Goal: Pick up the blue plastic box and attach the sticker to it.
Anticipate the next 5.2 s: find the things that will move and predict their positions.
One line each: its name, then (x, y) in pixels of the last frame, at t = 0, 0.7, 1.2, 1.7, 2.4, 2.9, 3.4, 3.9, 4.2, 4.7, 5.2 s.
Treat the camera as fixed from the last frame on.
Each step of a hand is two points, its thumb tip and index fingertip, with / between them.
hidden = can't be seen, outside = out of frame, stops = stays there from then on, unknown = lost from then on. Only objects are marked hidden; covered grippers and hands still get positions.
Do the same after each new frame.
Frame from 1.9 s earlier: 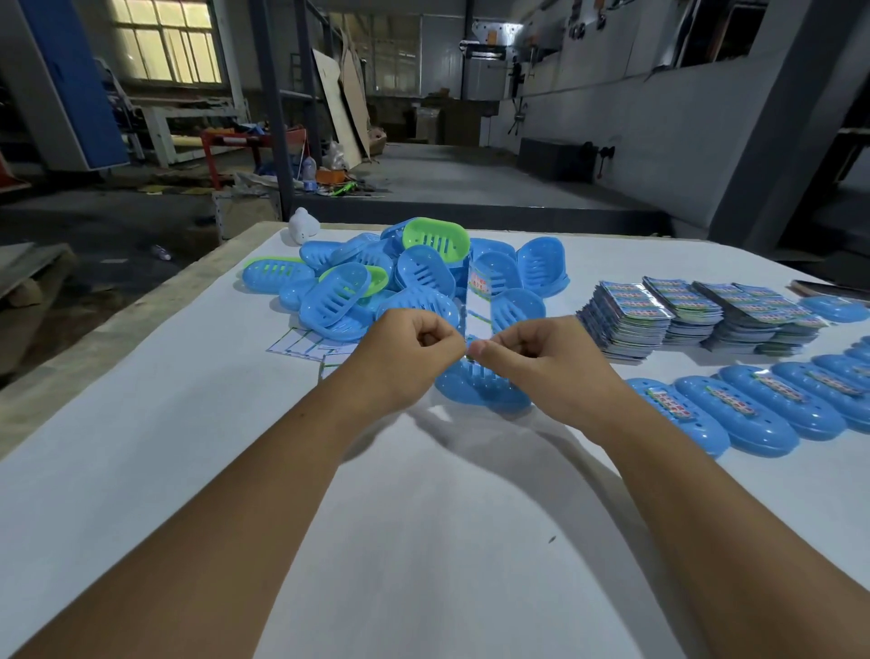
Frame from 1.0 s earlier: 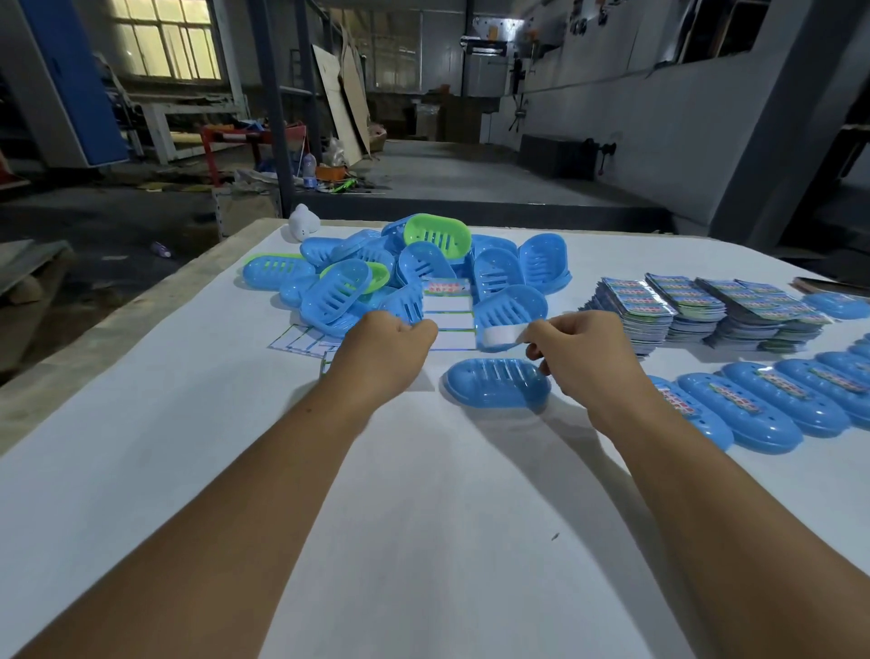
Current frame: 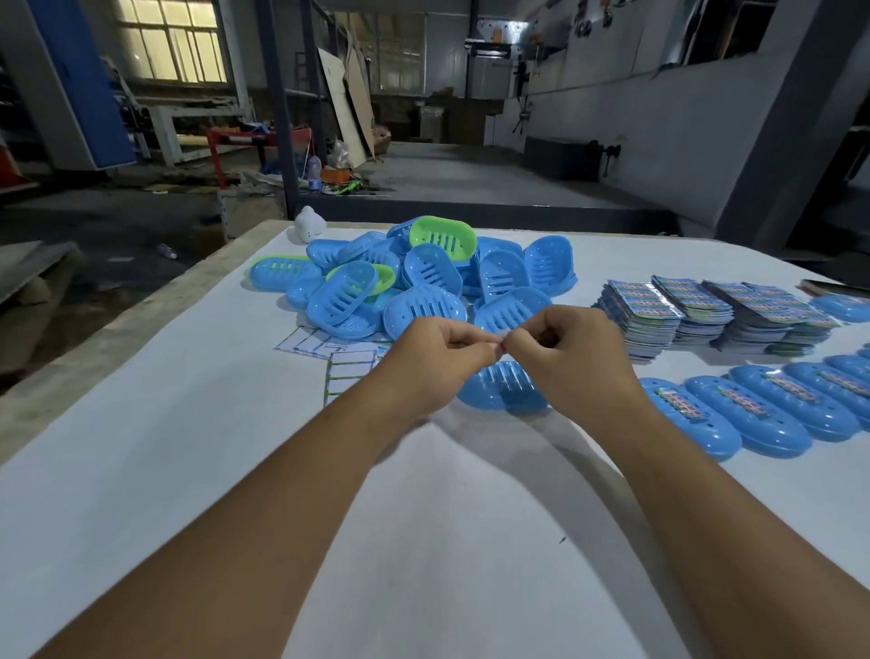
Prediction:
blue plastic soap box: (502, 387) (502, 387) (514, 387) (508, 389) (645, 432) (661, 428) (679, 423) (698, 418) stops
blue plastic soap box: (511, 311) (511, 311) (511, 311) (511, 311) (511, 311) (526, 315) (512, 330) (529, 338) (509, 378) (494, 393) (499, 395)
sticker backing sheet, mostly empty: (379, 360) (379, 360) (379, 360) (379, 360) (379, 360) (379, 360) (379, 360) (379, 360) (379, 360) (383, 377) (485, 356)
small colorful sticker: (500, 342) (502, 342) (508, 367) (506, 369) hidden hidden hidden hidden (685, 407) stops
small colorful sticker: hidden hidden (386, 354) (386, 354) (386, 354) (386, 354) (386, 354) (386, 354) (389, 354) (395, 353) (486, 313)
left hand: (500, 347)/(508, 348) (486, 332)/(485, 348) (487, 361)/(461, 382) (496, 353)/(465, 355) (451, 336)/(444, 342) (490, 352)/(514, 321) (486, 345)/(486, 340) (490, 352)/(506, 367) (402, 336)/(389, 348) (402, 382)/(378, 366) (483, 323)/(477, 326)
right hand: (513, 336)/(519, 355) (517, 326)/(523, 350) (508, 354)/(534, 379) (498, 359)/(507, 337) (586, 404)/(612, 395) (569, 376)/(553, 351) (557, 357)/(546, 336) (525, 320)/(538, 292) (499, 353)/(510, 326) (492, 362)/(500, 340) (505, 317)/(501, 315)

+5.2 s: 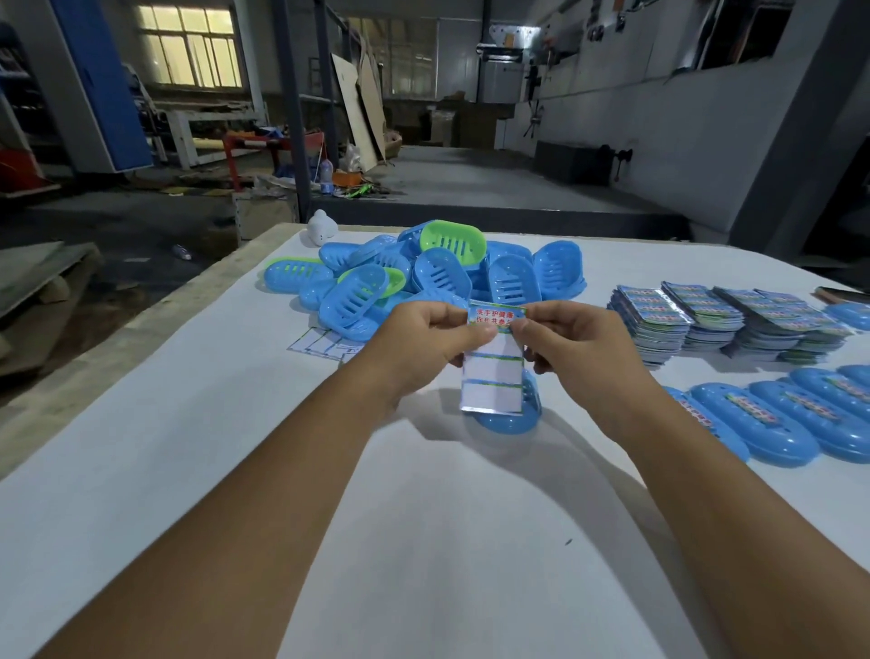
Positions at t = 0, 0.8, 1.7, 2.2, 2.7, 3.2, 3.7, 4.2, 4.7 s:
blue plastic soap box: (513, 409) (513, 409) (513, 409) (513, 409) (513, 409) (513, 409) (513, 409) (497, 404) (491, 395)
sticker backing sheet, mostly empty: (493, 359) (513, 359) (517, 374) (494, 373) (412, 396) (412, 400) stops
small colorful sticker: (495, 317) (501, 323) (497, 339) (499, 338) (508, 347) (509, 344) (501, 335) (484, 323) (489, 337)
left hand: (491, 327)/(486, 329) (472, 325)/(478, 338) (483, 343)/(489, 351) (467, 336)/(456, 357) (386, 345)/(375, 355) (510, 338)/(509, 357) (499, 328)/(504, 340) (466, 314)/(462, 333) (470, 328)/(450, 349)
right hand: (514, 321)/(509, 319) (515, 320)/(508, 324) (492, 334)/(496, 350) (518, 343)/(514, 364) (529, 345)/(529, 371) (514, 342)/(535, 365) (503, 333)/(507, 354) (523, 383)/(478, 383) (488, 384)/(525, 386)

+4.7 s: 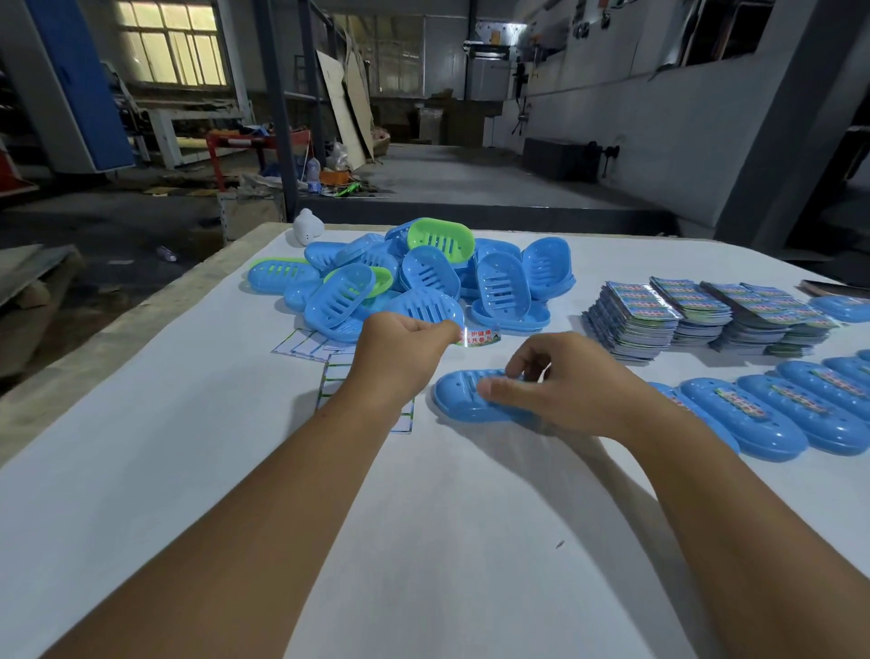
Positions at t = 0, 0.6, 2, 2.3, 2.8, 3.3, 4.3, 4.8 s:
blue plastic soap box: (481, 395) (488, 393) (581, 428) (640, 433) (668, 415) stops
blue plastic soap box: (426, 308) (426, 308) (426, 308) (426, 308) (421, 318) (414, 314) (496, 383) (495, 381)
small colorful sticker: (478, 336) (489, 364) hidden hidden hidden hidden hidden hidden
left hand: (459, 327)/(439, 349) (479, 352)/(449, 364) (443, 344)/(431, 353) (438, 350)/(427, 356) (405, 313)/(378, 305) (394, 304)/(377, 282) (490, 387)/(479, 358) (493, 387)/(479, 354)
right hand: (478, 384)/(516, 385) (501, 350)/(521, 376) (516, 404)/(576, 401) (577, 413)/(612, 395) (578, 384)/(567, 356) (540, 360)/(537, 338) (540, 340)/(535, 312) (656, 335)/(646, 345)

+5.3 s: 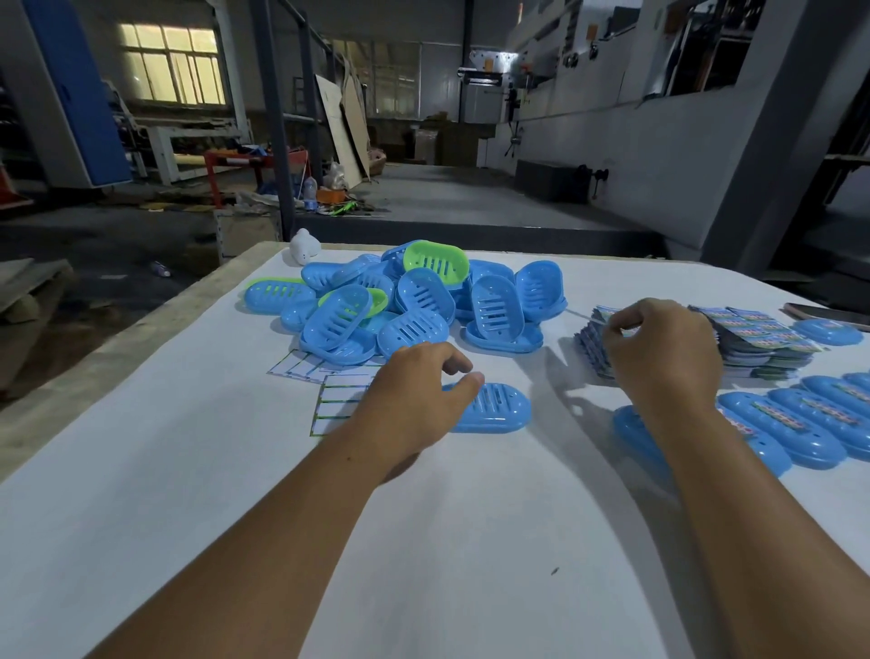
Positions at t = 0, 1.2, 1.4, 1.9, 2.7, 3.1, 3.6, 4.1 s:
sheet of colorful stickers: (618, 322) (481, 386) (487, 389) (492, 408) (444, 385) (377, 425) (355, 420) (355, 420)
small colorful sticker: hidden (479, 347) (482, 348) (478, 362) (494, 353) (482, 373) (489, 368) (484, 360)
small colorful sticker: hidden (479, 372) (485, 374) (489, 388) (449, 369) (386, 411) (366, 406) (366, 406)
left hand: (479, 371)/(470, 368) (449, 344)/(451, 364) (451, 347)/(454, 365) (471, 355)/(477, 363) (414, 331)/(414, 349) (352, 379)/(343, 373) (492, 369)/(495, 377) (477, 348)/(475, 361)
right hand: (622, 327)/(610, 324) (499, 349)/(510, 337) (501, 352)/(509, 346) (481, 353)/(477, 366) (520, 353)/(521, 380) (507, 371)/(513, 394) (501, 365)/(515, 385) (495, 350)/(498, 367)

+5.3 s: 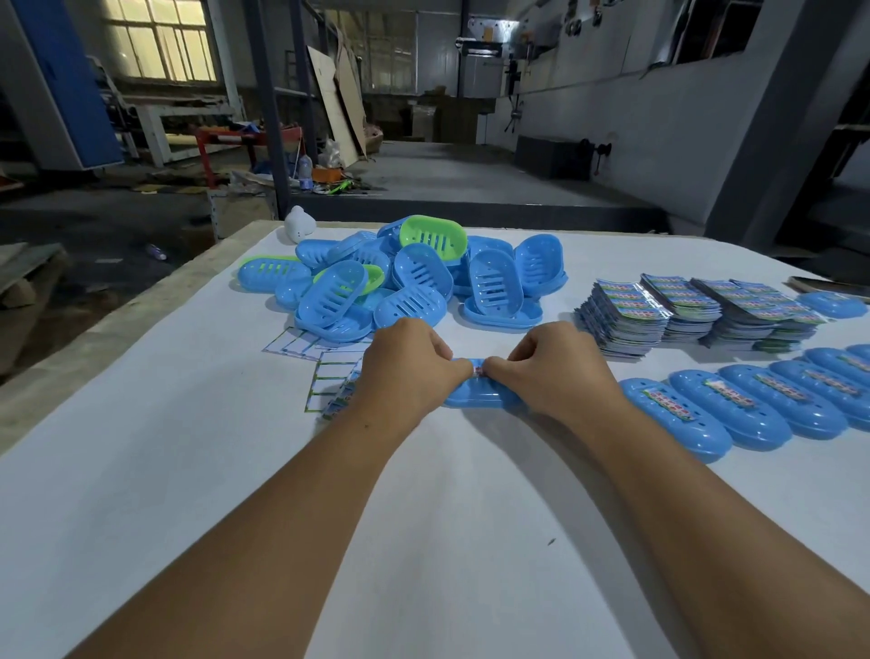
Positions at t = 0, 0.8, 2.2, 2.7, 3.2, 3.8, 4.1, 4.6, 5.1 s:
blue plastic soap box: (478, 386) (620, 432) (684, 411) stops
blue plastic soap box: (332, 294) (332, 294) (386, 272) (470, 351) (478, 372) (488, 371) stops
sheet of colorful stickers: (343, 394) (343, 394) (343, 394) (353, 403) (362, 411) (430, 356) (465, 343) (483, 342) (491, 357)
small colorful sticker: (480, 370) hidden hidden (671, 400) stops
small colorful sticker: (361, 380) (361, 380) (361, 380) hidden hidden (430, 341) (464, 330) (481, 329) (483, 342)
left hand: (468, 360)/(448, 360) (440, 336)/(431, 337) (337, 271)/(350, 278) (393, 331)/(391, 348) (376, 358)/(362, 345) (437, 305)/(426, 286) (450, 291)/(445, 299) (445, 330)/(451, 314) (470, 338)/(464, 320)
right hand: (484, 362)/(516, 378) (563, 409)/(587, 396) (497, 337)/(506, 291) (476, 371)/(485, 323) (485, 387)/(492, 348) (469, 334)/(476, 314) (486, 328)/(489, 313) (501, 322)/(500, 311) (473, 329)/(475, 343)

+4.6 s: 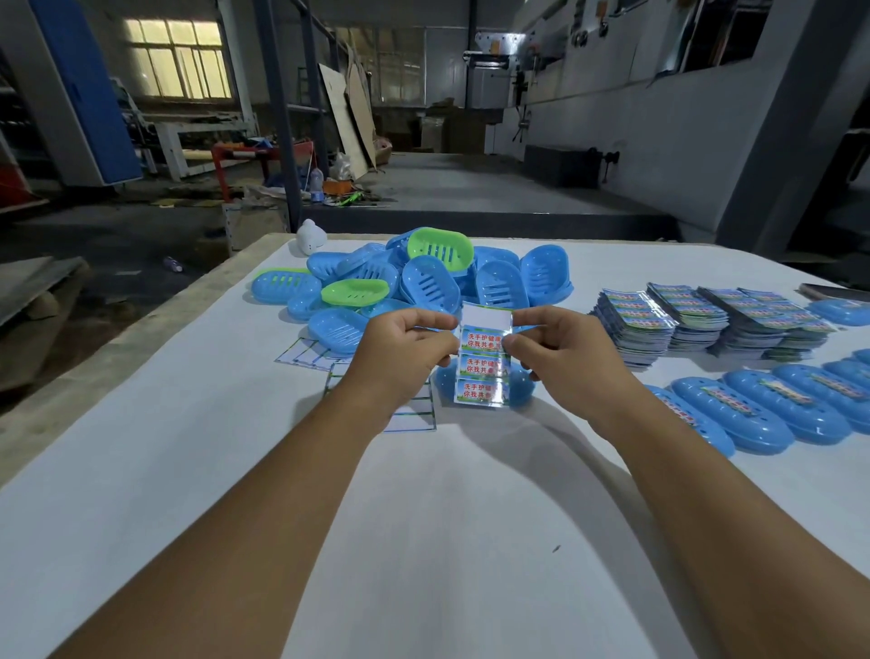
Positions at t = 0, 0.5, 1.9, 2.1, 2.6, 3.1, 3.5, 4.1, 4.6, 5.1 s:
sheet of colorful stickers: (483, 356) (490, 370) (447, 387) (454, 393) (410, 415) hidden hidden hidden hidden hidden
small colorful sticker: (484, 341) (485, 354) (489, 365) (490, 363) (491, 359) (497, 351) (493, 346) (492, 342) (483, 357) (485, 370)
left hand: (450, 341)/(456, 326) (474, 349)/(469, 332) (416, 365)/(442, 371) (419, 381)/(449, 379) (419, 361)/(414, 366) (493, 354)/(499, 363) (487, 345)/(491, 356) (482, 339)/(475, 359) (468, 346)/(457, 372) (472, 360)/(452, 362)
right hand: (505, 333)/(504, 322) (476, 341)/(479, 355) (524, 351)/(517, 365) (542, 335)/(536, 343) (510, 357)/(515, 374) (499, 353)/(516, 369) (497, 349)/(509, 370) (504, 333)/(500, 351) (499, 348)/(520, 377) (493, 362)/(518, 373)

